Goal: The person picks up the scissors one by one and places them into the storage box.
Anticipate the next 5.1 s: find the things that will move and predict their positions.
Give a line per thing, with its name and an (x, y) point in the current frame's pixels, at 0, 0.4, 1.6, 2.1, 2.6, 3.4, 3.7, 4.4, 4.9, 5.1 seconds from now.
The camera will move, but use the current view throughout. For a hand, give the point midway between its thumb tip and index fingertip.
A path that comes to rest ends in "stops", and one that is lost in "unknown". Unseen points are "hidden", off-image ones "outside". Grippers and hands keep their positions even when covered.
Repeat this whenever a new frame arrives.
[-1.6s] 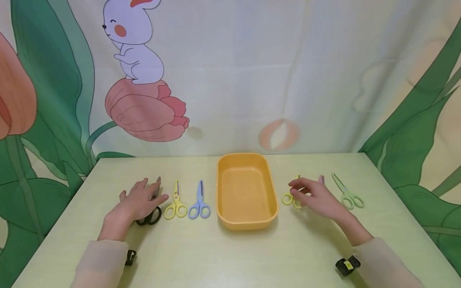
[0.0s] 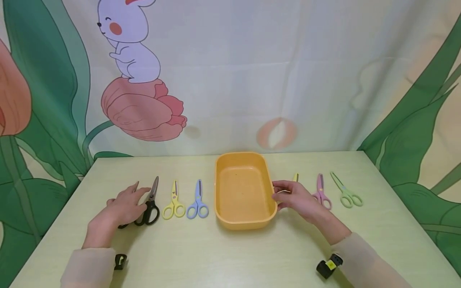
small black-handled scissors: (128, 205) (128, 205) hidden hidden (126, 202) (140, 187) (149, 182) (176, 174) (204, 170) (213, 171)

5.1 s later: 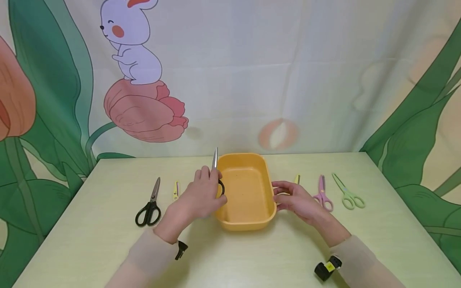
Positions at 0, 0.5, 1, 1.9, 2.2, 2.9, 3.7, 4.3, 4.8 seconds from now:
small black-handled scissors: (214, 172) (232, 176) (241, 182) (250, 193) stops
left hand: (218, 182) (233, 186) (242, 189) (250, 197) (251, 198) (247, 196) (249, 194) (240, 184) (214, 180)

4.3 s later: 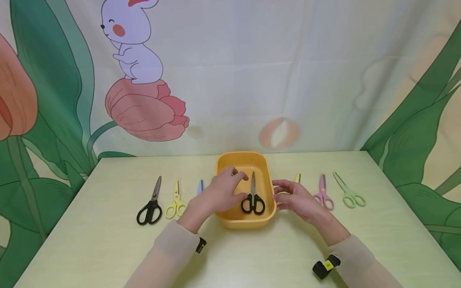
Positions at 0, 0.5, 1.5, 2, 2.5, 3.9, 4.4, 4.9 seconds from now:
large black-handled scissors: (153, 201) (153, 201) (153, 201) (153, 201) (154, 200) (154, 197) (158, 188) (172, 180)
left hand: (241, 183) (215, 179) (176, 187) (162, 198) (164, 203) (163, 204) (169, 197) (182, 192)

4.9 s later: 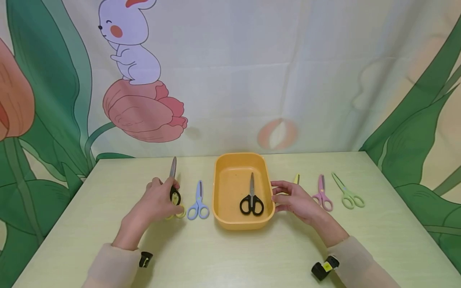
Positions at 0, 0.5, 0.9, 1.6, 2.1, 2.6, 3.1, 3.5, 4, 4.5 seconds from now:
large black-handled scissors: (171, 182) (186, 177) (202, 173) (228, 176) (236, 182) (235, 189) (232, 197) stops
left hand: (180, 193) (194, 188) (207, 186) (231, 189) (238, 194) (237, 199) (236, 201) (236, 203) (235, 190) (230, 185)

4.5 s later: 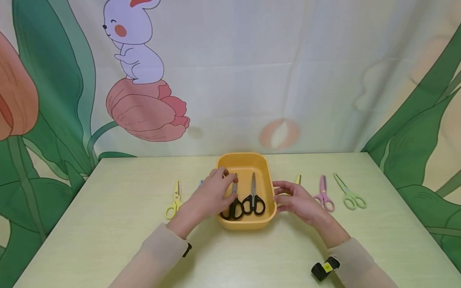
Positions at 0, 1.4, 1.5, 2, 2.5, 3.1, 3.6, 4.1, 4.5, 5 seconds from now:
yellow scissors: (177, 201) (177, 201) (177, 201) (177, 199) (176, 197) (177, 195) (182, 186) (191, 180) (197, 178) (210, 177)
left hand: (232, 185) (185, 194) (184, 195) (183, 199) (185, 199) (186, 197) (191, 190) (198, 186) (204, 185) (215, 185)

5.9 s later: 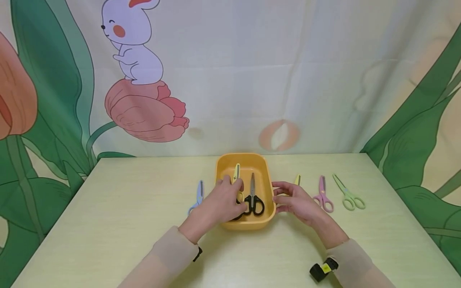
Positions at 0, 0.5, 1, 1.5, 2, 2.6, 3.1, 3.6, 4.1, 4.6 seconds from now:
yellow scissors: (236, 183) (235, 190) (232, 196) stops
left hand: (237, 192) (237, 193) (235, 197) (237, 194) (223, 184) (205, 187) (206, 203) (204, 202) stops

